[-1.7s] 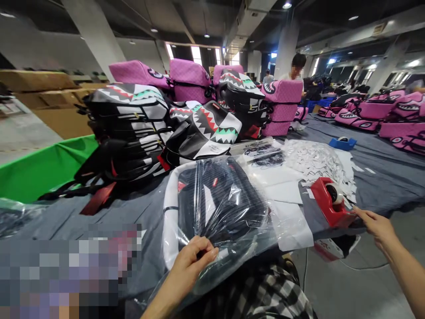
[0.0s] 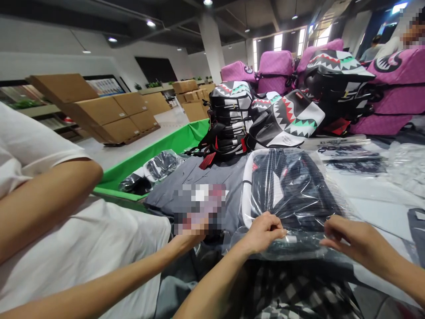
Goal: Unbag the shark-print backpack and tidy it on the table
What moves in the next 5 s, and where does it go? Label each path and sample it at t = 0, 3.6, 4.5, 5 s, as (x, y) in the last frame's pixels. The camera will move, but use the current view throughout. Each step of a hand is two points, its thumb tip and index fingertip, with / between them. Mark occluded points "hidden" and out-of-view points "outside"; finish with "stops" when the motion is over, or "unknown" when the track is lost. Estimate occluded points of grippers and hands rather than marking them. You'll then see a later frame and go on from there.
black backpack in clear plastic bag: (290, 193) (293, 197) (290, 198) (277, 190)
left hand: (284, 233)/(278, 237) (258, 223)/(258, 230) stops

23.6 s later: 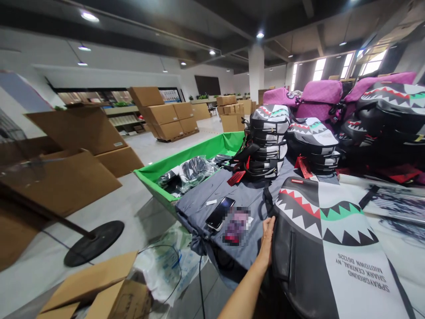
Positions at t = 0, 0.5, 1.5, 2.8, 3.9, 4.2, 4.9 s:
black and white shark-print backpack: (332, 244) (321, 226) (321, 227) (337, 248) (321, 227) (321, 229) (321, 232)
left hand: (276, 229)/(272, 217) (278, 222)/(283, 218) (354, 315)/outside outside/(377, 315) outside/(395, 317) unknown
right hand: (267, 296)/(258, 275) (285, 216)/(272, 211) (309, 239)/(303, 236) (406, 261)/(396, 257) unknown

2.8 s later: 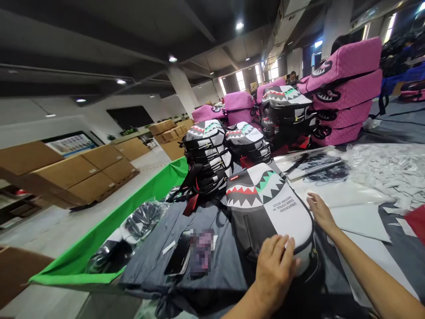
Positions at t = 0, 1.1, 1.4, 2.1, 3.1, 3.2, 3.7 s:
black and white shark-print backpack: (269, 217) (268, 205) (267, 207) (263, 210) stops
translucent white wrapping sheet: (362, 266) (362, 266) (362, 266) (362, 266) (347, 266) (348, 269) (273, 303)
left hand: (297, 261)/(294, 248) (324, 239)/(320, 237) unknown

